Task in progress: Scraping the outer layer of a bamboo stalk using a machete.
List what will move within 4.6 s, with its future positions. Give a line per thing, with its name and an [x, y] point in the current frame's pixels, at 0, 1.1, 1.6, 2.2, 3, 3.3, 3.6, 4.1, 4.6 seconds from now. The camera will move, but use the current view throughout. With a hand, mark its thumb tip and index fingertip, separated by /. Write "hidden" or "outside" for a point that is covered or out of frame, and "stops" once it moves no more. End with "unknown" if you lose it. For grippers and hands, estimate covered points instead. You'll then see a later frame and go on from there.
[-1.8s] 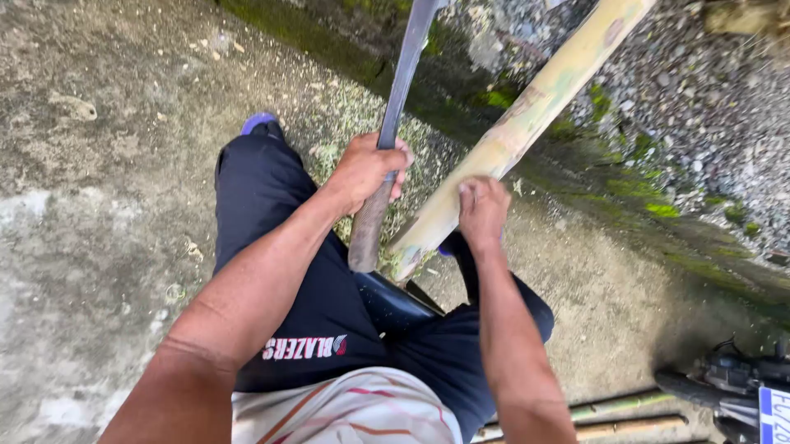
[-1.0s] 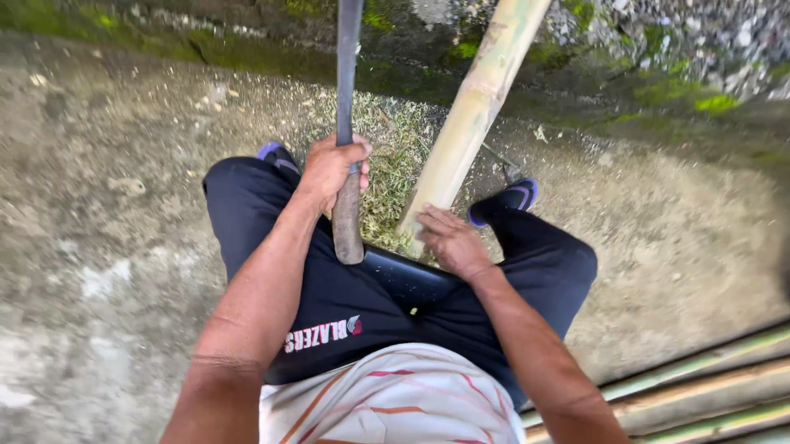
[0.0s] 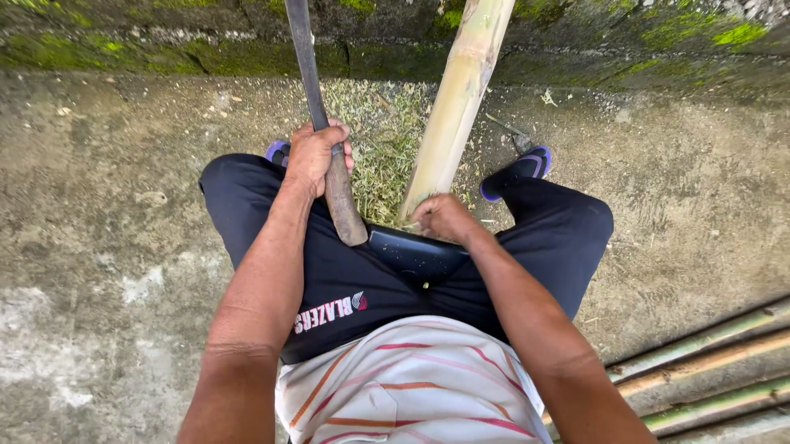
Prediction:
machete with wooden handle: [310, 84] [298, 110] [303, 63] outside outside outside outside stops
partly scraped bamboo stalk: [458, 96] [471, 68] [470, 77] [471, 72] [475, 28] [465, 51] [460, 65] [448, 81] [451, 91]
left hand: [345, 128]/[342, 126] [365, 148]/[364, 147] [373, 104]/[370, 107] [379, 37]/[366, 27] [352, 41]/[340, 27] outside outside [389, 170]/[382, 204] [408, 188]/[393, 219]
right hand: [417, 221]/[412, 219] [431, 178]/[442, 159] [449, 153]/[451, 145] [426, 209]/[429, 194] [427, 77]/[439, 47] [418, 153]/[437, 118] [414, 178]/[436, 176] [401, 194]/[413, 187] [397, 225]/[423, 217]

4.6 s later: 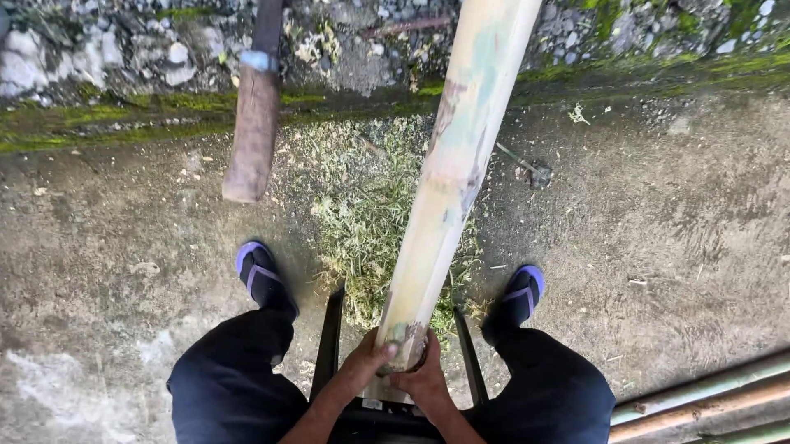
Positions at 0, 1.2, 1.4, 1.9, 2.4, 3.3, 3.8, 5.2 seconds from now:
partly scraped bamboo stalk: [453, 173] [450, 244] [444, 277] [438, 290] [438, 290] [429, 306] [439, 291] [416, 316]
black plastic stool: [389, 419] [389, 419] [389, 419] [389, 419] [389, 419] [389, 419] outside outside
left hand: [391, 343]/[388, 327] [405, 437]/[385, 385] outside/[406, 404] [350, 355]/[351, 348] [358, 372]/[358, 369] outside/[373, 409] [400, 443]/[361, 386] [413, 391]/[392, 341]
right hand: [384, 380]/[425, 326] [387, 427]/[393, 398] outside/[400, 420] outside/[471, 432] [449, 419]/[454, 393] [485, 425]/[509, 394] outside outside

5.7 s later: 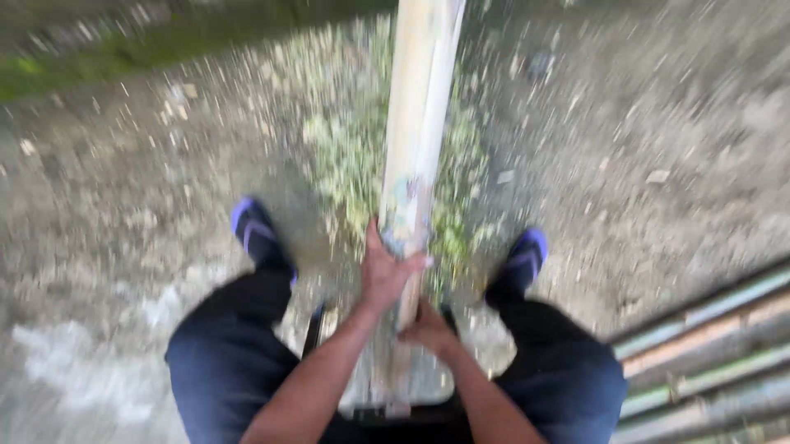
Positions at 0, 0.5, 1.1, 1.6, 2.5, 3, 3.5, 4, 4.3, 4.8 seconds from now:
partly scraped bamboo stalk: [416, 123] [406, 91] [409, 117] [417, 174] [413, 143] [411, 129] [416, 123] [410, 136] [407, 136] [399, 156]
left hand: [430, 258]/[372, 215] [420, 214]/[387, 183] [403, 199]/[408, 183] [396, 194]/[414, 207] [434, 224]/[407, 194] [430, 226]/[401, 206] [426, 238]/[408, 206] [423, 242]/[399, 205] [422, 220]/[402, 180] [389, 232]/[375, 221]
right hand: [398, 336]/[413, 297] [387, 373]/[393, 326] [382, 354]/[409, 318] [390, 361]/[416, 315] [395, 339]/[431, 299] [389, 337]/[421, 306] [395, 342]/[438, 307] [389, 349]/[416, 299] [378, 325]/[416, 295] [378, 343]/[421, 306]

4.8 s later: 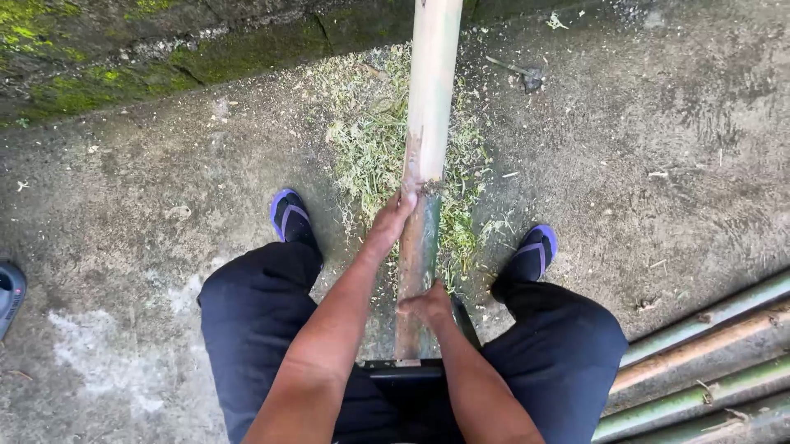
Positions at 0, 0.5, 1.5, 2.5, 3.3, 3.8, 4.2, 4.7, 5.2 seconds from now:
machete with wooden handle: hidden hidden outside [384, 153] [433, 165] [438, 182] [446, 178] [446, 173] [447, 185]
partly scraped bamboo stalk: [428, 123] [429, 115] [434, 101] [427, 132] [441, 126] [437, 148] [443, 139] stops
left hand: [415, 197]/[402, 191] [426, 262]/[403, 243] outside [382, 259]/[372, 236] [407, 251]/[398, 239] [415, 240]/[409, 236] [415, 242]/[412, 239] [417, 230]/[411, 230] [405, 231]/[400, 231]
right hand: [399, 309]/[442, 280] [410, 302]/[432, 283] [421, 302]/[437, 295] [418, 306]/[447, 277] [409, 295]/[447, 274] [409, 305]/[442, 269] stops

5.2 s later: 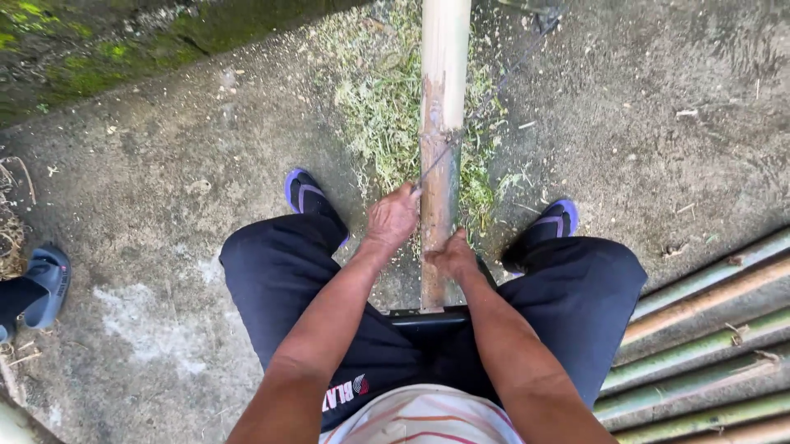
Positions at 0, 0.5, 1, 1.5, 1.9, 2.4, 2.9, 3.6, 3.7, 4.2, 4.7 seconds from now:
machete with wooden handle: [454, 138] [438, 125] [428, 105] [394, 91] [425, 108] [437, 121] [430, 108] [445, 140] [437, 123] [430, 113] [435, 122]
left hand: [414, 187]/[410, 187] [410, 179]/[411, 185] [408, 161]/[407, 172] [393, 158]/[396, 171] [401, 158]/[396, 167] [406, 158]/[398, 166] [404, 155]/[392, 162] [410, 172]/[402, 182] [409, 169]/[401, 174] [412, 177]/[408, 184] [410, 174]/[403, 184]

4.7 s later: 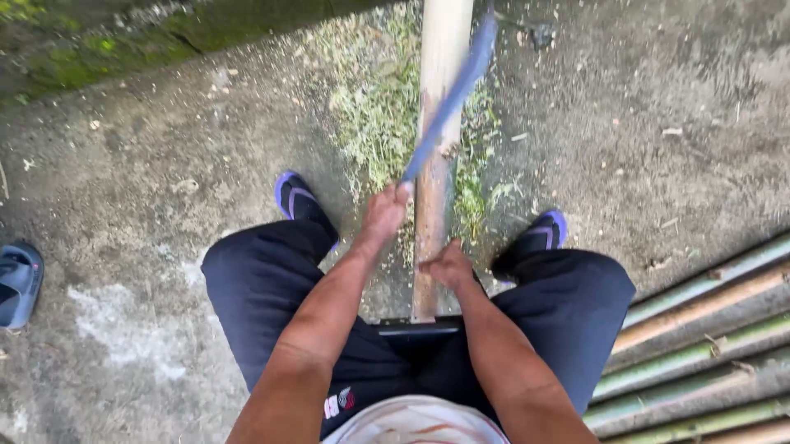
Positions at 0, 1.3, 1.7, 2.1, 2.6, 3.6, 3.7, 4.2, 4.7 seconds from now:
machete with wooden handle: [432, 133] [436, 155] [437, 147] [430, 106] [438, 151] [441, 159] [434, 139] [414, 126] [437, 148]
partly scraped bamboo stalk: [441, 99] [442, 109] [444, 105] [444, 115] [442, 107] stops
left hand: [405, 183]/[399, 193] [404, 179]/[391, 179] [400, 171]/[386, 188] [398, 148]/[394, 160] [405, 175]/[390, 180] [404, 195]/[395, 198] [404, 198]/[398, 198] [398, 183]/[395, 196] [412, 196]/[406, 208]

